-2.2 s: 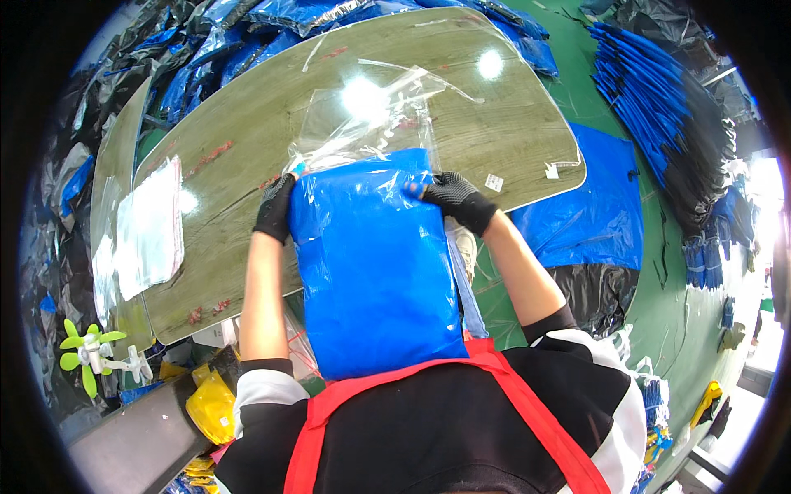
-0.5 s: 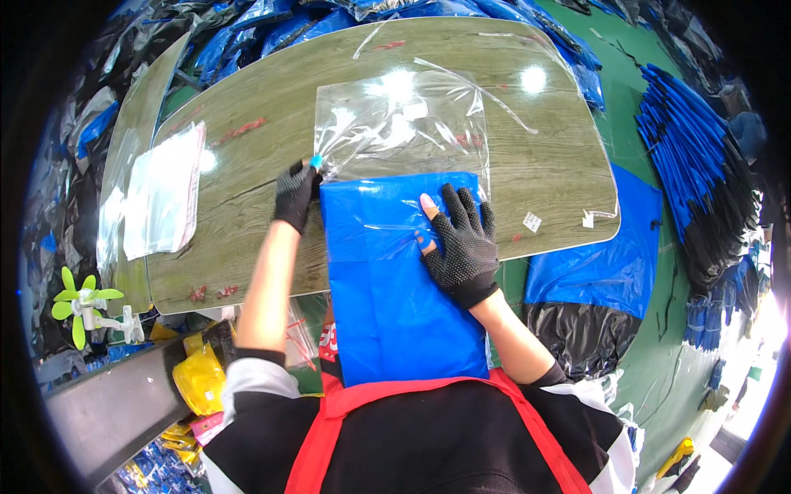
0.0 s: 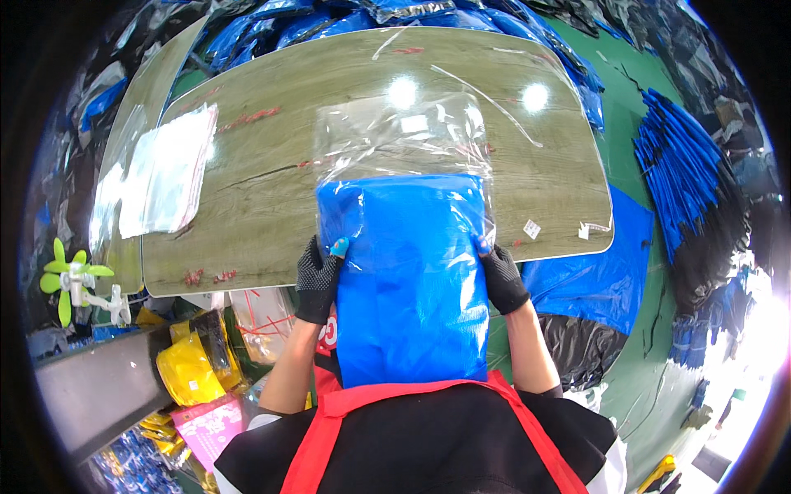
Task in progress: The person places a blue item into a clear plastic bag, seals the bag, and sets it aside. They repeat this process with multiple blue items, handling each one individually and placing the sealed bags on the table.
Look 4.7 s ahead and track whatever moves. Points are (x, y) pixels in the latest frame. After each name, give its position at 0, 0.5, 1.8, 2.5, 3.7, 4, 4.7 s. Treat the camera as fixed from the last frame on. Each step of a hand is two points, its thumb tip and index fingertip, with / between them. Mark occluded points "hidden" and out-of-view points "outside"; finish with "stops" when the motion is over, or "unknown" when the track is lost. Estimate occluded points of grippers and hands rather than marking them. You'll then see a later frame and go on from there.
clear plastic bag: (404, 185) (406, 193) (410, 195) (424, 205) (415, 223) (402, 235) (409, 251)
left hand: (344, 238)/(332, 230) (312, 182)/(318, 180) (361, 253)/(355, 231) (322, 222)/(321, 221) (345, 266)/(353, 246) (341, 266)/(339, 251) (344, 257)/(342, 235)
right hand: (483, 236)/(462, 243) (478, 246)/(467, 230) (460, 284)/(463, 268) (479, 270)/(497, 230) (478, 276)/(474, 246) (472, 274)/(465, 257) (499, 244)/(479, 232)

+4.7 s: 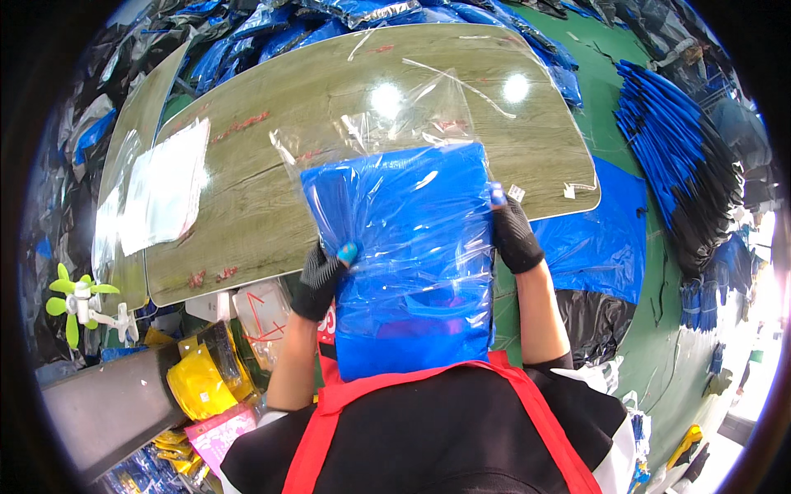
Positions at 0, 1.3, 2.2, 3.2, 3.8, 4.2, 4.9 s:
folded blue tarp bag: (408, 257) (383, 223) (388, 245) (397, 260) (466, 208) (394, 242) (390, 226)
clear plastic bag: (398, 222) (387, 240) (389, 256) (398, 249) (473, 188) (395, 223) (392, 210)
left hand: (338, 238)/(335, 221) (289, 208)/(309, 188) (327, 175)/(318, 155) (301, 155)/(299, 166) (380, 26)/outside (318, 178)/(313, 161) (319, 118)/(330, 121)
right hand: (481, 200)/(462, 195) (457, 234)/(446, 219) (441, 158)/(446, 154) (462, 137)/(460, 141) (451, 82)/(432, 83) (491, 137)/(451, 142) (357, 121)/(344, 112)

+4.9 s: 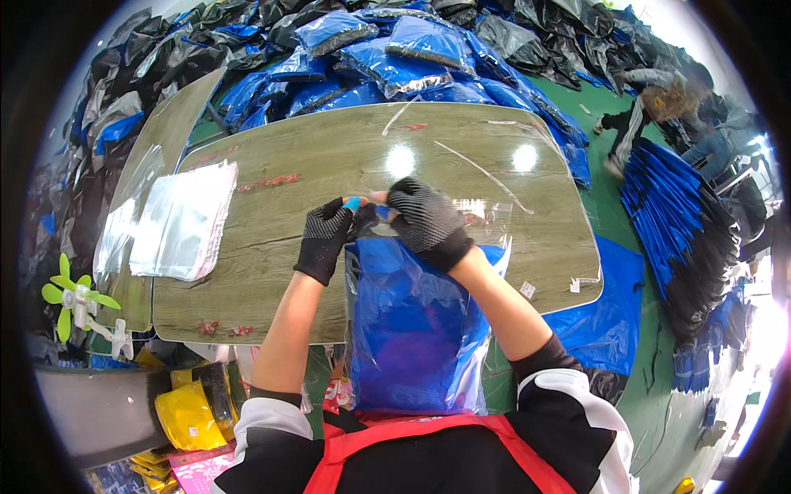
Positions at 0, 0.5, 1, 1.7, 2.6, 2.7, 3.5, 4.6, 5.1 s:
folded blue tarp bag: (418, 324) (413, 320) (416, 325) (413, 319) (418, 326) (418, 326) (457, 325) (506, 220) (506, 220)
clear plastic bag: (420, 309) (415, 308) (419, 313) (415, 312) (418, 323) (418, 323) (457, 329) (417, 356) (543, 396)
left hand: (356, 203)/(365, 204) (355, 208)/(364, 205) (356, 211)/(357, 200) (326, 198)/(335, 194) (320, 254)/(310, 238) (330, 260)/(325, 252) (378, 396)/(375, 371) (373, 378)/(377, 376) (523, 383)/(538, 355)
right hand: (394, 214)/(383, 202) (393, 170)/(396, 164) (370, 211)/(368, 196) (580, 209)/(572, 205) (526, 251)/(516, 236) (526, 243)/(510, 233) (454, 249)/(454, 236) (623, 261)/(615, 248) (552, 403)/(542, 366)

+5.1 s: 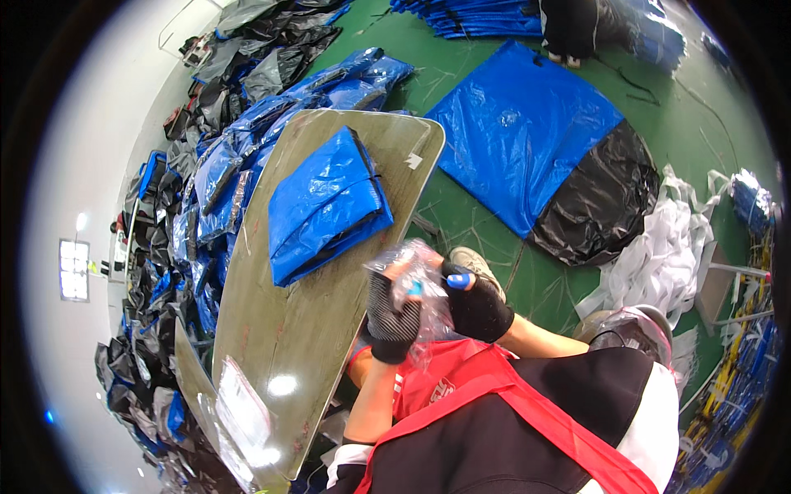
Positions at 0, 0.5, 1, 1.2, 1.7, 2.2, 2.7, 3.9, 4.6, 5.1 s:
folded blue tarp bag: (328, 206) (330, 203) (322, 207) (321, 208) (318, 211) (326, 212) (326, 212) (354, 217) (349, 287) (352, 322)
clear plastic bag: (414, 290) (423, 189) (537, 241) (656, 351) (616, 357) hidden hidden hidden hidden hidden
clear plastic bag: hidden hidden hidden hidden hidden hidden hidden (258, 408) (274, 321) (274, 313)
left hand: (424, 288)/(406, 258) (283, 188)/(292, 181) (288, 202)/(289, 196) (284, 199)/(285, 192) (275, 274)/(279, 257) (376, 355)/(380, 348) (285, 293)/(269, 283) (257, 408)/(259, 410) (302, 332)/(300, 332) (291, 331)/(289, 328)
right hand: (456, 276)/(419, 260) (404, 175)/(378, 148) (539, 211)/(534, 203) (665, 305)/(662, 301) (594, 335)/(602, 328) (618, 274)/(620, 268) (508, 179)/(494, 166) (385, 176)/(398, 166) (367, 225)/(371, 210) (382, 286)/(382, 266)

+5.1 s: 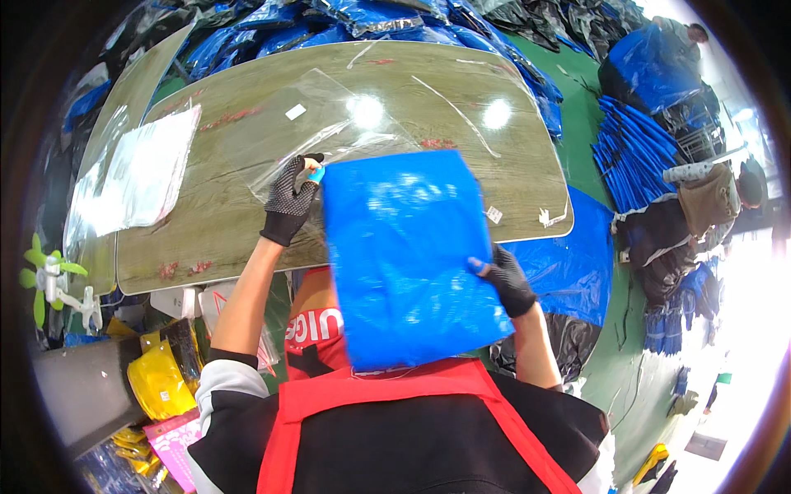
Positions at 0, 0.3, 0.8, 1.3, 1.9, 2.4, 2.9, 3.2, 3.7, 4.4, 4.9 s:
folded blue tarp bag: (412, 257) (335, 281) (344, 274) (347, 273) (355, 264) (366, 269) (367, 274) (376, 272) (380, 279) (388, 273) (390, 268)
clear plastic bag: (324, 142) (310, 140) (337, 131) (343, 142) (362, 163) (368, 147) (373, 160) (384, 154) (389, 179) (392, 184) (390, 194)
left hand: (316, 175)/(315, 170) (289, 199)/(289, 194) (309, 223)/(303, 193) (279, 189)/(281, 185) (303, 252)/(289, 237) (305, 191)/(303, 190) (301, 216)/(299, 216) (318, 198)/(318, 195) (323, 298)/(306, 287) (332, 220)/(327, 203) (312, 250)/(305, 226)
right hand: (467, 266)/(462, 242) (421, 199)/(424, 208) (407, 187)/(410, 194) (426, 223)/(424, 217) (403, 278)/(430, 242) (445, 215)/(430, 224) (442, 249)/(446, 248) (435, 208)/(422, 206) (434, 272)/(444, 273) (441, 231)/(434, 229) (450, 268)/(440, 258)

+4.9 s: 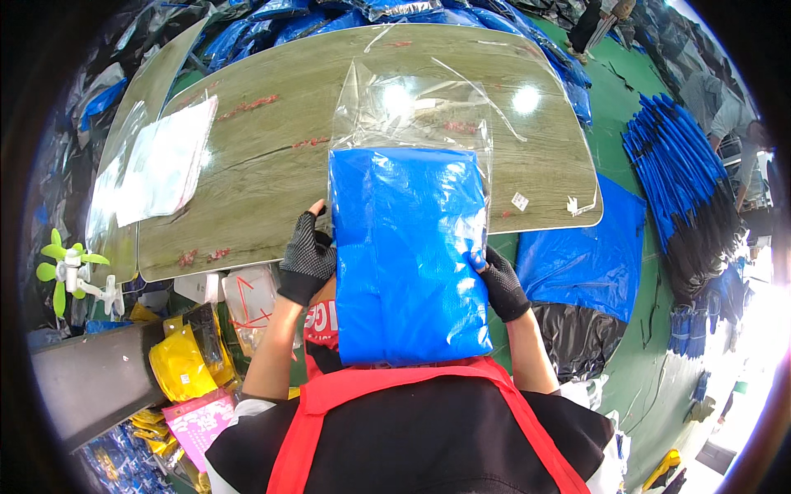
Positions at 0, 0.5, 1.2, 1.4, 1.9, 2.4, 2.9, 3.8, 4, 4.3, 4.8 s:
folded blue tarp bag: (410, 256) (402, 270) (402, 266) (412, 264) (390, 262) (398, 230) (392, 243) (396, 242) (398, 200) (482, 211) (397, 225)
clear plastic bag: (410, 179) (411, 200) (409, 215) (412, 213) (392, 221) (399, 223) (393, 263) (396, 218) (400, 179) (494, 192) (397, 212)
left hand: (331, 236)/(324, 212) (324, 296)/(327, 287) (342, 281)/(340, 256) (338, 243)/(336, 222) (322, 223)/(331, 206) (315, 235)/(322, 218) (327, 170)/(313, 138) (312, 96)/(312, 98) outside (400, 52)/(403, 20) (323, 155)/(324, 146)
right hand: (472, 257)/(463, 246) (466, 301)/(465, 300) (446, 310)/(459, 263) (470, 257)/(466, 228) (446, 259)/(454, 231) (463, 238)/(461, 210) (478, 177)/(487, 142) (474, 86)/(469, 97) (471, 39)/(455, 48) (493, 43)/(461, 28) (463, 142)/(459, 139)

